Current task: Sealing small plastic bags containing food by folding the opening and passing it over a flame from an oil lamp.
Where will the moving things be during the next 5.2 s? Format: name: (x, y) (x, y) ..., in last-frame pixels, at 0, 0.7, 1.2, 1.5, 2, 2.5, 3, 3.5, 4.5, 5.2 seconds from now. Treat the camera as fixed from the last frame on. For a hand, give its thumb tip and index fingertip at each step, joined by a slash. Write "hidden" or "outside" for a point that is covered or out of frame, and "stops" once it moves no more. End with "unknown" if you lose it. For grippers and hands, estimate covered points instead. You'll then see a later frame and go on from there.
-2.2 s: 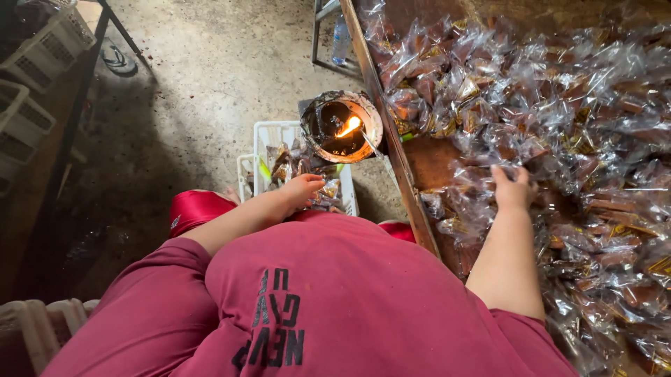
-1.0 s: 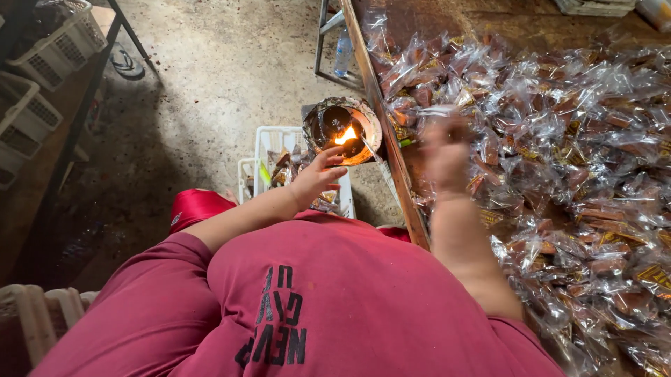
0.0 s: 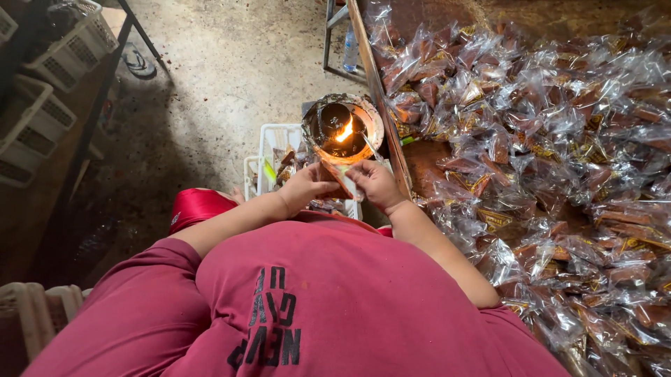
clear plastic bag of brown food: (339, 178) (328, 182) (341, 178) (333, 158) (344, 162) (332, 192) (337, 181) (341, 186) (347, 183) (310, 179)
left hand: (342, 187)/(339, 171) (320, 170)/(314, 169) (350, 197)/(343, 176) (345, 169)/(336, 174) (350, 176)/(345, 178) (336, 183)/(330, 164) (330, 171)/(323, 162) (345, 209)/(337, 193) (351, 191)/(348, 191) (310, 167)/(285, 162)
right hand: (346, 173)/(348, 173) (345, 172)/(347, 179) (353, 154)/(351, 152) (381, 144)/(376, 143) (361, 156)/(355, 154) (351, 168)/(350, 171) (379, 169)/(369, 166) (374, 165)/(369, 165) (359, 164)/(356, 165) (428, 150)/(436, 146)

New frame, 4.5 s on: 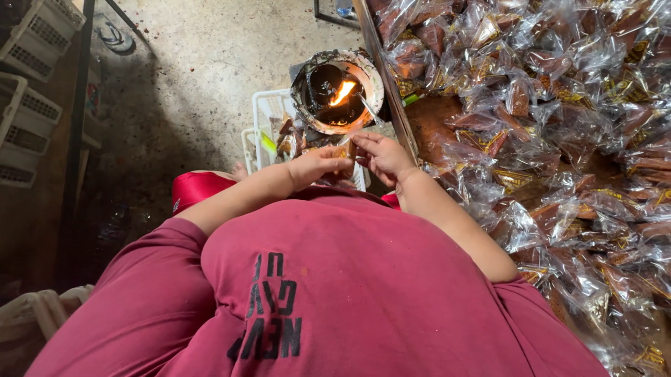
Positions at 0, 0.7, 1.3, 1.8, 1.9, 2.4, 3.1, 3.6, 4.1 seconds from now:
clear plastic bag of brown food: (347, 155) (308, 152) hidden hidden hidden hidden hidden hidden hidden
clear plastic bag of brown food: hidden hidden (484, 128) (356, 139) (341, 168) (331, 166) (339, 137) (339, 143) (337, 172)
left hand: (352, 163)/(349, 163) (306, 140)/(280, 136) (310, 152)/(308, 145) (333, 161)/(327, 127) (333, 166)/(332, 153) (327, 159)/(324, 142) (352, 161)/(347, 156) (344, 144)/(344, 152) (340, 155)/(343, 143)
right hand: (358, 133)/(355, 135) (435, 109)/(444, 103) (484, 122)/(497, 119) (348, 157)/(359, 124) (347, 163)/(350, 156) (361, 140)/(352, 123) (391, 116)/(387, 124) (370, 125)/(366, 124) (342, 150)/(348, 160)

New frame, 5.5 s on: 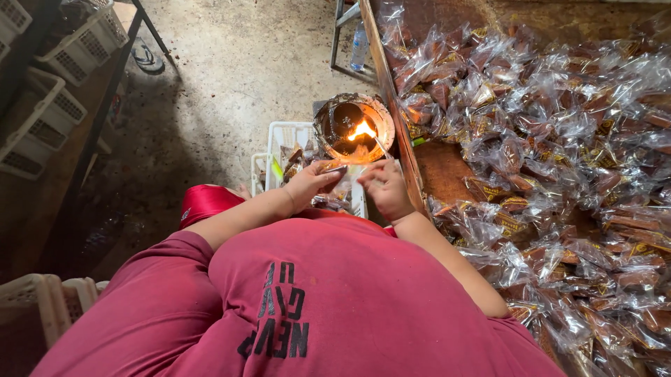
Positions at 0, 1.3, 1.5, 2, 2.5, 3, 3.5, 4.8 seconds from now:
clear plastic bag of brown food: (338, 170) (343, 186) (349, 193) (344, 189) (349, 172) (342, 161) (350, 174) hidden
left hand: (342, 176)/(340, 164) (340, 180)/(339, 169) (337, 181)/(334, 179) (337, 177)/(335, 165) (357, 191)/(352, 184) (349, 164)/(349, 172) (348, 177)/(338, 153) (350, 194)/(353, 177)
right hand: (359, 180)/(360, 179) (357, 177)/(350, 177) (367, 174)/(366, 162) (359, 179)/(357, 175) (399, 157)/(399, 161) (392, 157)/(388, 157) (362, 173)/(360, 180) (359, 193)/(378, 150)

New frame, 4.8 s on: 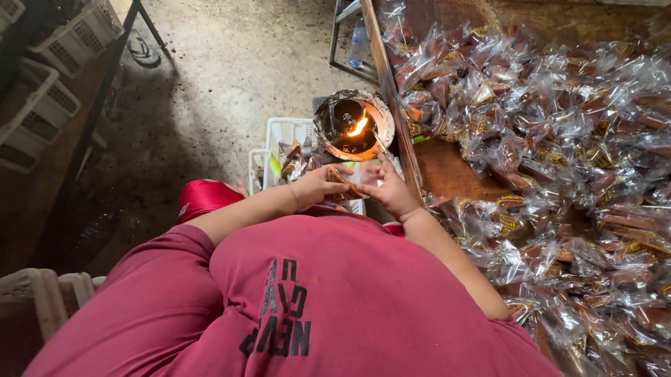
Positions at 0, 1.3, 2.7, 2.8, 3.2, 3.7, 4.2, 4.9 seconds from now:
clear plastic bag of brown food: (349, 183) (347, 188) (344, 148) (343, 149) (358, 168) (347, 188) (331, 173) hidden
left hand: (350, 191)/(353, 174) (338, 174)/(335, 173) (347, 158)/(346, 166) (345, 157)/(344, 165) (357, 177)/(358, 180) (364, 184)/(362, 170) (332, 180)/(321, 169) (342, 188)/(344, 173)
right hand: (359, 189)/(378, 147) (379, 164)/(404, 135) (405, 152)/(397, 148) (406, 151)/(397, 149) (386, 157)/(377, 157) (360, 177)/(366, 187) (488, 152)/(515, 169) (374, 170)/(371, 170)

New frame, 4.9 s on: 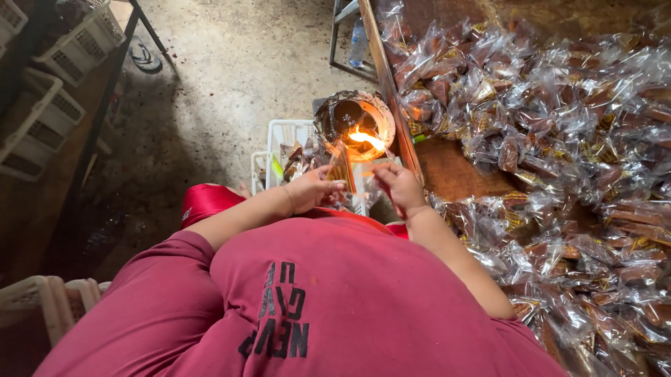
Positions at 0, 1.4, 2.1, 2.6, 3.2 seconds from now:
clear plastic bag of brown food: (343, 169) (354, 183) (337, 155) (353, 172) (333, 171)
left hand: (343, 188)/(344, 172) (356, 199)/(358, 189) (342, 152)/(346, 166) (352, 176)/(345, 157) (329, 172)/(308, 162)
right hand: (375, 168)/(371, 169) (362, 173)/(356, 171) (404, 150)/(401, 147) (379, 160)/(376, 164) (468, 143)/(493, 155)

